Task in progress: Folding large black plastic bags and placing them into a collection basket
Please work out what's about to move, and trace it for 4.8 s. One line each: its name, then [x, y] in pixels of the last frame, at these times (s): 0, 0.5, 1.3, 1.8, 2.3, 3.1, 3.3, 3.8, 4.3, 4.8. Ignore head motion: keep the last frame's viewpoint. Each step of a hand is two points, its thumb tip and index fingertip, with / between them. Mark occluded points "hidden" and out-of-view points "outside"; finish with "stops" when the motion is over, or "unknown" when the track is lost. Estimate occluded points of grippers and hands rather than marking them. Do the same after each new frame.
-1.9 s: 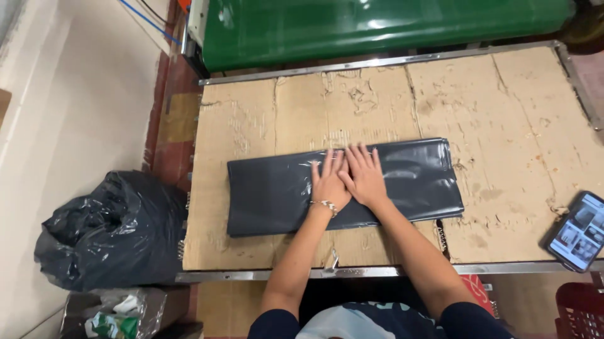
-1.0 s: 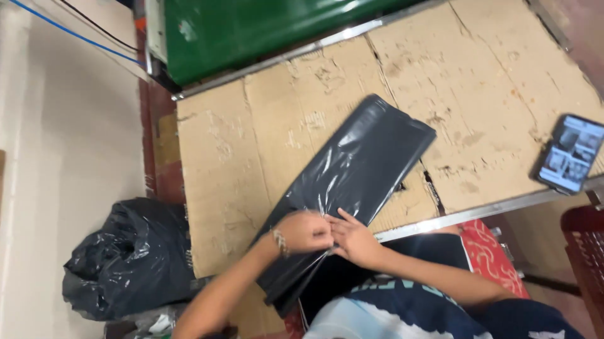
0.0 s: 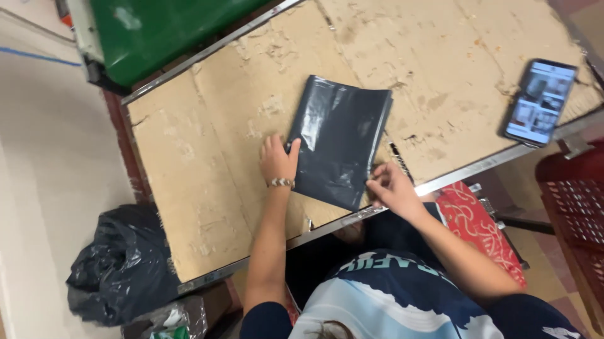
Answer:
black plastic bag: [340, 141] [397, 153] outside outside outside outside outside outside stops
left hand: [296, 142]/[281, 141] [374, 167]/[373, 161] outside outside outside outside outside [305, 171]/[301, 166] [291, 175]/[290, 173] [291, 177]/[292, 177]
right hand: [365, 184]/[372, 176] [434, 170]/[441, 143] outside outside outside outside outside [561, 159]/[553, 138] [562, 139]/[555, 116] [558, 151]/[543, 135]

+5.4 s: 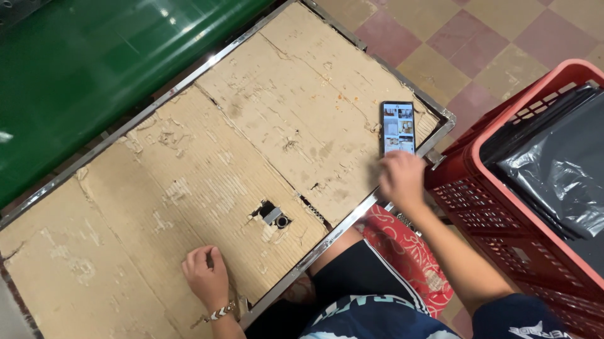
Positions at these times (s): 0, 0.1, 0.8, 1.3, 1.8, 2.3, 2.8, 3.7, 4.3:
black plastic bag: hidden hidden hidden hidden hidden [8, 22] [62, 70] [169, 213] [162, 209]
left hand: [213, 249]/[214, 250] [213, 249]/[214, 250] [210, 246]/[213, 246] [210, 245]/[212, 246] [150, 192]/[152, 191] [97, 150]/[110, 145] [78, 145]/[96, 135] outside outside
right hand: [385, 170]/[382, 161] [353, 180]/[352, 175] [221, 205]/[212, 172] [221, 206]/[214, 172] [218, 209]/[211, 179] [216, 206]/[204, 176] [217, 203]/[206, 177] [286, 137]/[280, 145] [271, 156]/[260, 156]

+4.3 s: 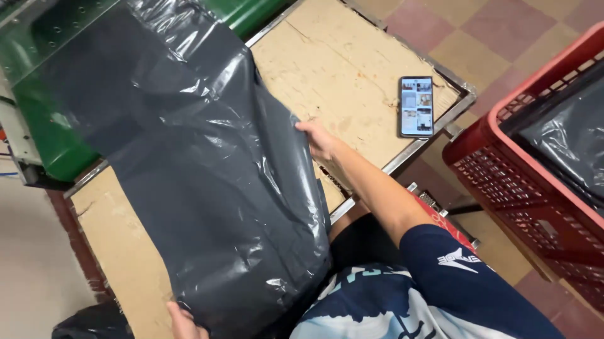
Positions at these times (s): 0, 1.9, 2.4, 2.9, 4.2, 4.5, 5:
black plastic bag: [203, 165] [229, 194] [193, 180] [160, 122] [200, 182] [217, 176] [220, 179]
right hand: [296, 126]/[286, 127] [391, 208]/[389, 218] [300, 114]/[291, 115] [282, 108]/[290, 105] [272, 204]/[258, 187] [242, 138]/[230, 126] [238, 87]/[251, 64]

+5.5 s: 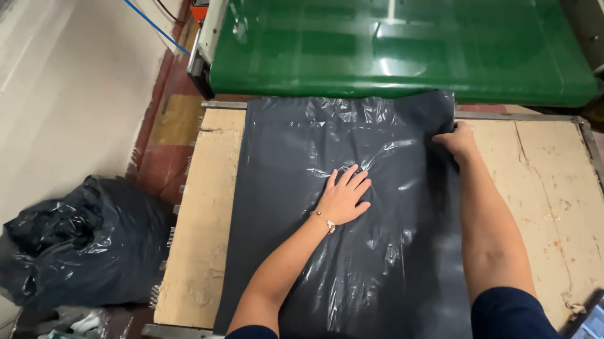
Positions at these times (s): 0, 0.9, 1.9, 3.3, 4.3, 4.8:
black plastic bag: [344, 215] [357, 249] [360, 258] [347, 261] [354, 266] [397, 263]
left hand: [368, 204]/[369, 181] [234, 189]/[240, 173] [266, 175]/[265, 161] [309, 293]/[292, 263] [290, 328]/[283, 321] [335, 259]/[334, 262]
right hand: [431, 140]/[445, 131] [467, 205]/[464, 199] [432, 187]/[436, 170] [393, 289]/[411, 257] [318, 336]/[321, 297] [401, 330]/[391, 328]

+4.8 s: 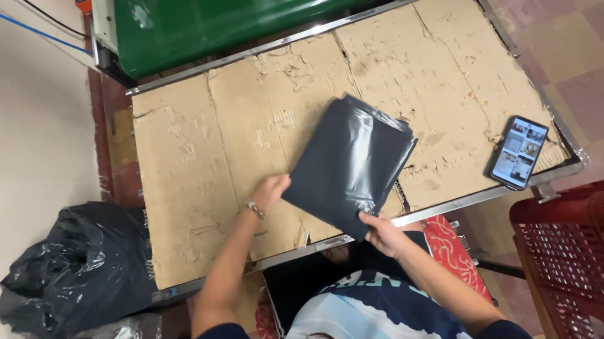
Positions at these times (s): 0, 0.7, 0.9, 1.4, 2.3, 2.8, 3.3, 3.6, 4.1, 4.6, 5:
black plastic bag: [349, 165] [344, 169] [357, 177] [493, 177] outside outside stops
left hand: [293, 179]/[296, 184] [334, 150]/[323, 142] [357, 165]/[351, 160] [446, 198]/[436, 187] outside [367, 184]/[363, 172] [292, 185]/[288, 179] stops
right hand: [358, 208]/[351, 211] [383, 215]/[390, 199] [400, 208]/[414, 184] outside outside outside [541, 185]/[535, 164] [542, 196]/[540, 175] [536, 201]/[525, 179] [533, 195]/[525, 176] [533, 198]/[526, 182]

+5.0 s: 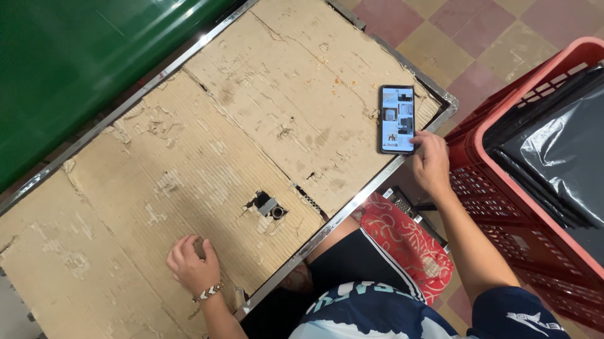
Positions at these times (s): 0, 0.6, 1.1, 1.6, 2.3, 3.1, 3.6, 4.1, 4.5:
black plastic bag: hidden hidden hidden [98, 67] [86, 136] [185, 192] [177, 210] [170, 251] [118, 178]
left hand: [205, 242]/[198, 239] [207, 242]/[199, 240] [151, 196]/[146, 196] [51, 141]/[82, 123] [32, 272]/[40, 229] [111, 323]/[108, 321] [126, 332]/outside outside [83, 307]/[88, 312]
right hand: [425, 155]/[413, 143] [425, 154]/[413, 140] [261, 193]/[257, 189] [223, 195]/[221, 193] [259, 135]/[241, 145] [292, 143]/[298, 135] [304, 173]/[296, 146] [295, 80]/[276, 50] [257, 122]/[267, 124]

